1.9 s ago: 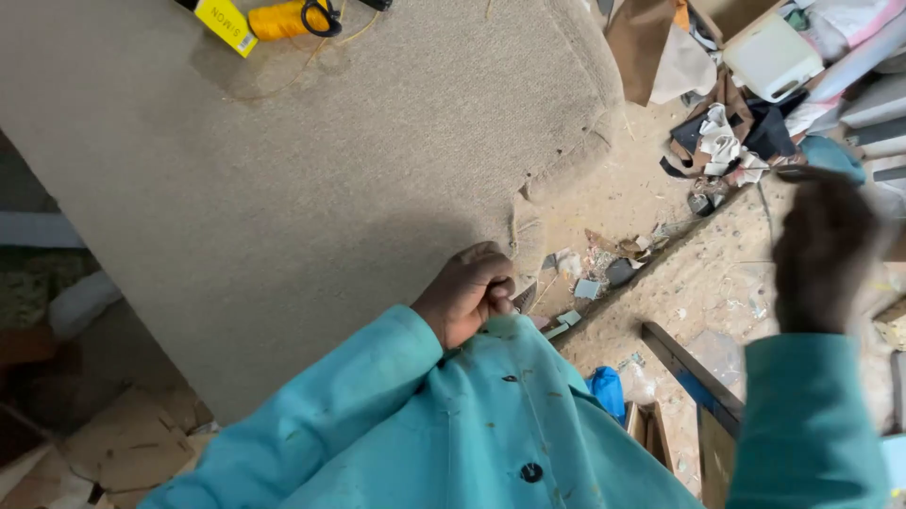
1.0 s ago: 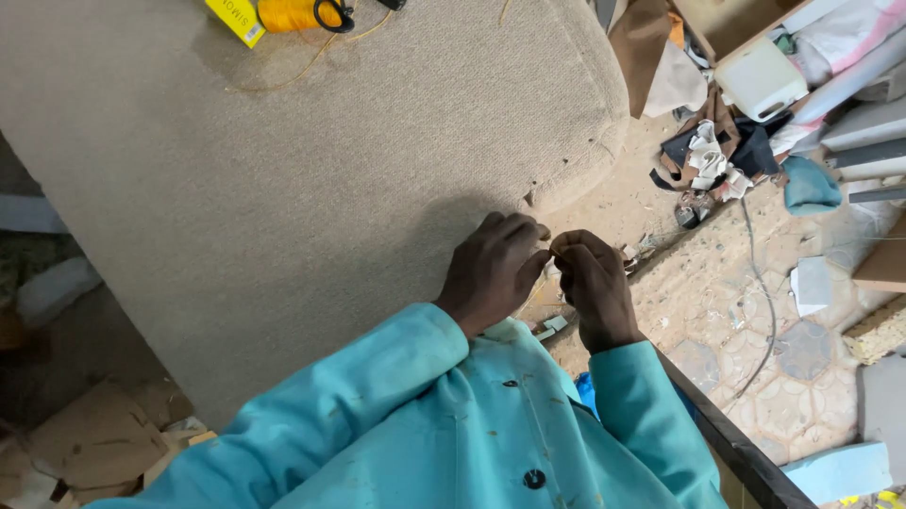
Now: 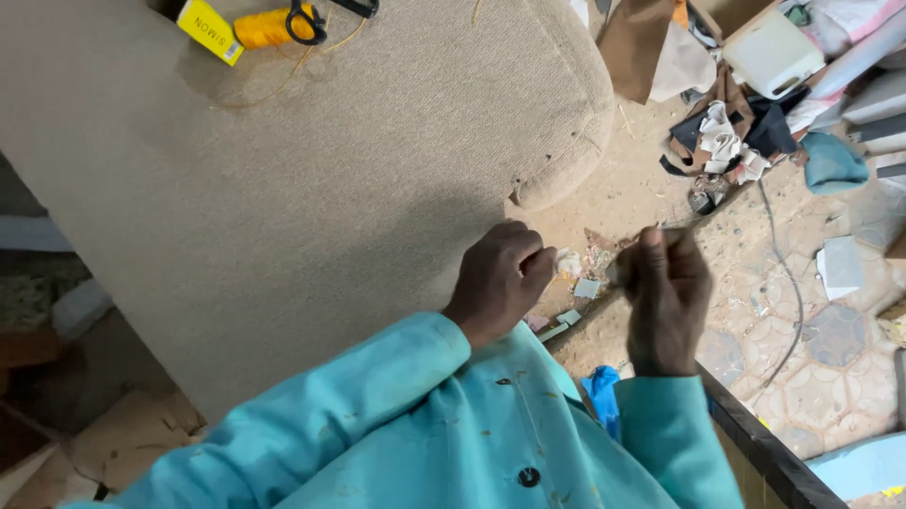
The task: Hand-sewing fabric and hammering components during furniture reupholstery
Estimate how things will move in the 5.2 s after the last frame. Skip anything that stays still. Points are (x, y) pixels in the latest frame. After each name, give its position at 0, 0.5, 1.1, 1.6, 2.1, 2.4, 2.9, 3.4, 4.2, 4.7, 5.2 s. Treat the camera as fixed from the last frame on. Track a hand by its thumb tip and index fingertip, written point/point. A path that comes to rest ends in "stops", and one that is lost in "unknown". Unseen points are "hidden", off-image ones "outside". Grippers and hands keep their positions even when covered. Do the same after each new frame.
curved needle with yellow thread: (662, 229) (573, 177) (513, 195) (512, 198) (511, 199) (512, 206) (519, 204) (514, 214) (515, 214) (506, 248) (515, 235)
left hand: (557, 256)/(526, 278) (575, 286)/(558, 300) (586, 291)/(574, 304) (577, 284)/(564, 297) (579, 285)/(570, 298) (596, 277)/(580, 299) (614, 285)/(600, 297) (605, 274)/(592, 287) (527, 260)/(518, 230) (509, 240)/(507, 249) (438, 232)/(442, 258)
right hand: (650, 222)/(636, 251) (591, 180)/(597, 160) (511, 182)/(516, 176) (511, 187)/(511, 185) (513, 179)/(515, 174) (506, 193)/(509, 190) (510, 192)/(518, 183) (511, 208)/(520, 193) (511, 188)/(525, 199) (525, 268)/(508, 275) outside

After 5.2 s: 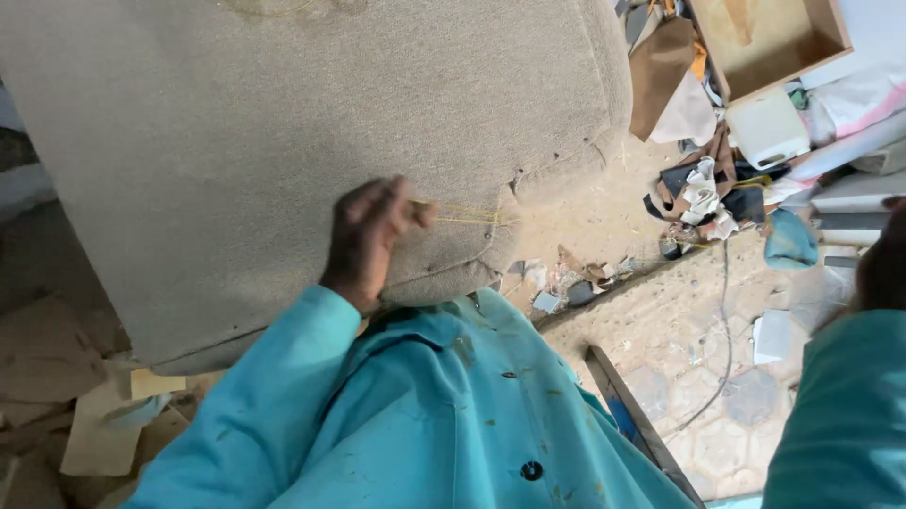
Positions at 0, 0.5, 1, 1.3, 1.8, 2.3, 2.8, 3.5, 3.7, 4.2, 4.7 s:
curved needle with yellow thread: (499, 223) (508, 216) (505, 202) (504, 202) (503, 201) (499, 208) (498, 219) (494, 223) (484, 244) (631, 211) (738, 218)
left hand: (425, 196)/(422, 225) (505, 285)/(486, 306) (511, 296)/(487, 316) (512, 303)/(489, 313) (514, 311)/(493, 314) (557, 349)/(532, 267) (587, 364)/(572, 330) (496, 252)/(495, 242) (481, 259)/(483, 263) (576, 306)/(561, 286) (424, 211)/(420, 216)
right hand: outside/(875, 222) (526, 199)/(525, 198) (519, 185)/(514, 183) (520, 181)/(512, 181) (511, 187)/(508, 185) (505, 192)/(504, 185) (502, 202)/(506, 200) (494, 205)/(494, 189) (487, 261)/(474, 247) (678, 212)/(663, 226) (764, 223)/(753, 220)

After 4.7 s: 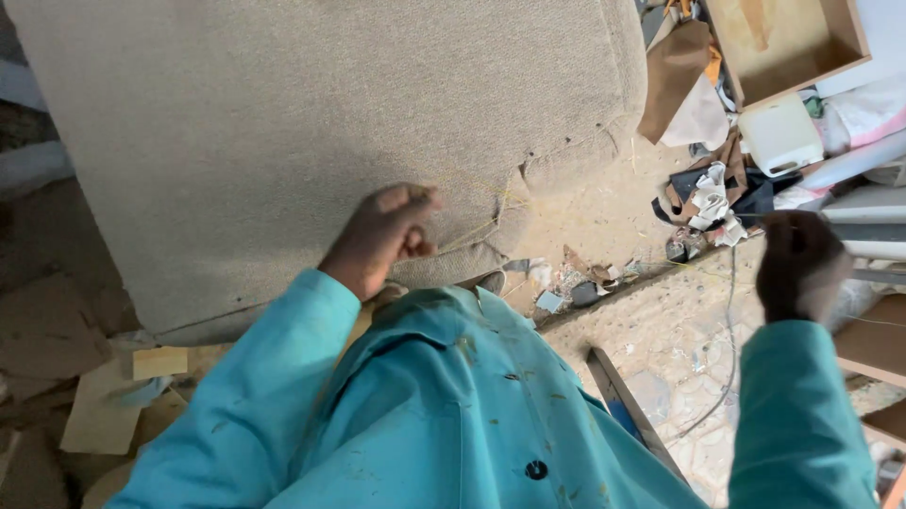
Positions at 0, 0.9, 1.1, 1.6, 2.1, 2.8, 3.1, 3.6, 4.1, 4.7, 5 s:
curved needle with yellow thread: (753, 215) (523, 188) (523, 194) (524, 205) (513, 206) (504, 216) (497, 231) (664, 206) (691, 269) (545, 205) (507, 211)
left hand: (436, 192)/(432, 199) (521, 260)/(508, 267) (525, 263)/(512, 268) (530, 276)/(512, 267) (569, 319)/(534, 254) (489, 261)/(492, 227) (490, 239)/(487, 240) (562, 319)/(543, 291) (436, 187)/(437, 204) (524, 236)/(507, 257) (482, 222)/(474, 260)
right hand: (780, 220)/(769, 218) (529, 181)/(530, 180) (529, 189)/(529, 190) (526, 194)/(532, 190) (528, 201)/(526, 197) (520, 188)/(522, 188) (515, 222)/(505, 198) (703, 201)/(684, 210) (709, 276)/(700, 276) (560, 209)/(557, 207) (533, 214)/(532, 211)

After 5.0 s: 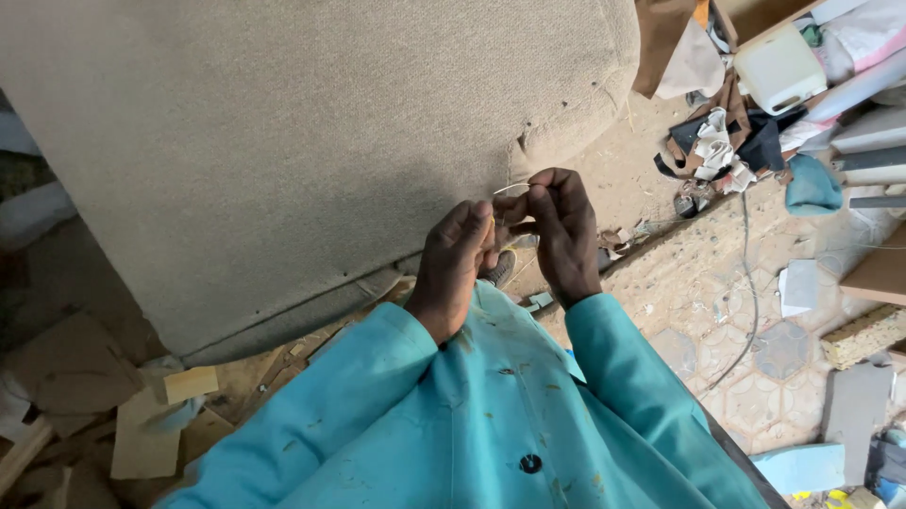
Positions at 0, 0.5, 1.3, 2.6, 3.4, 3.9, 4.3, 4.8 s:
curved needle with yellow thread: (511, 187) (524, 194) (521, 182) (512, 194) (517, 189) (499, 225) (471, 228) (699, 182)
left hand: (488, 202)/(485, 242) (480, 218)/(473, 257) (472, 211)/(468, 240) (481, 214)/(475, 238) (506, 259)/(474, 255) (489, 224)/(489, 226) (485, 245)/(474, 244) (555, 285)/(525, 270)
right hand: (538, 186)/(536, 183) (546, 186)/(542, 184) (537, 179)/(529, 176) (520, 182)/(517, 181) (539, 191)/(550, 182) (514, 199)/(517, 178) (481, 252)/(479, 248) (727, 170)/(716, 192)

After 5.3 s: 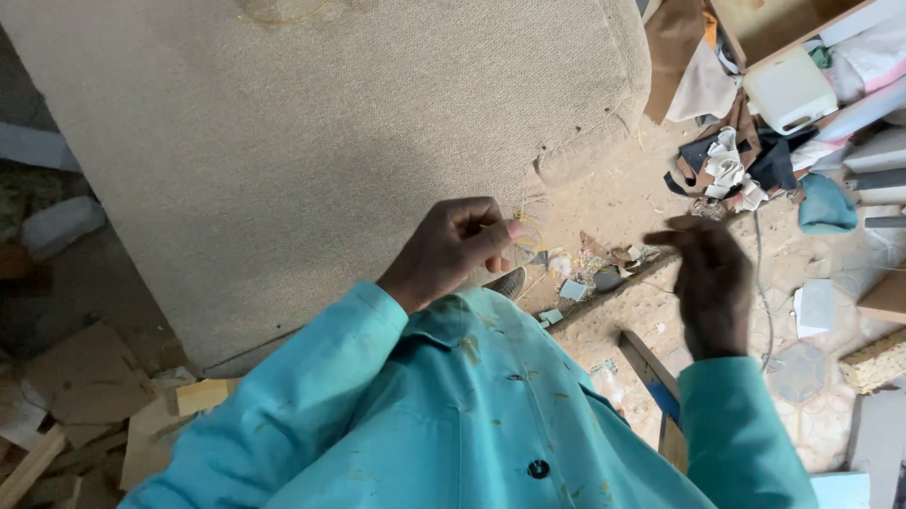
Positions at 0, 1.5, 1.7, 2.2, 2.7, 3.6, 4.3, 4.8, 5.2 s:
curved needle with yellow thread: (665, 226) (678, 201) (606, 201) (541, 219) (537, 215) (536, 218) (517, 222) (511, 228) (499, 241)
left hand: (516, 229)/(499, 252) (487, 228)/(459, 244) (500, 245)/(478, 254) (501, 262)/(485, 269) (512, 274)/(493, 280) (517, 280)/(501, 285) (553, 326)/(536, 315) (491, 253)/(496, 238) (489, 249)/(482, 243)
right hand: (681, 239)/(671, 225) (695, 209)/(688, 204) (632, 215)/(621, 195) (561, 214)/(557, 214) (553, 210)/(547, 209) (544, 216)/(540, 212) (531, 224)/(528, 223) (537, 215)/(551, 224) (497, 251)/(503, 222)

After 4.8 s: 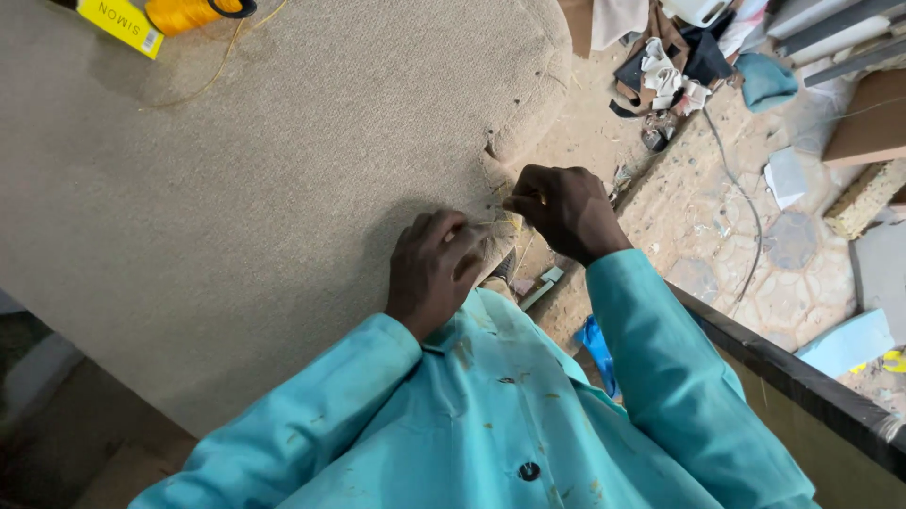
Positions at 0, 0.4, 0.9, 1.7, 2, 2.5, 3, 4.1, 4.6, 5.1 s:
curved needle with yellow thread: (488, 222) (482, 240) (504, 236) outside (535, 281) (518, 275) (504, 309) (508, 211) (504, 214) (497, 219)
left hand: (478, 254)/(478, 238) (475, 252)/(467, 248) (497, 263)/(500, 243) (417, 207)/(383, 220) (458, 310)/(433, 314) (503, 308)/(503, 280) (508, 316)/(470, 317) (497, 302)/(462, 323) (490, 301)/(456, 318) (501, 311)/(477, 323)
right hand: (508, 201)/(524, 204) (484, 250)/(479, 221) (520, 256)/(507, 254) outside (546, 283)/(538, 285) (515, 283)/(515, 276) (515, 331)/(501, 318) (524, 206)/(515, 207) (519, 204)/(509, 208) (511, 208)/(505, 211)

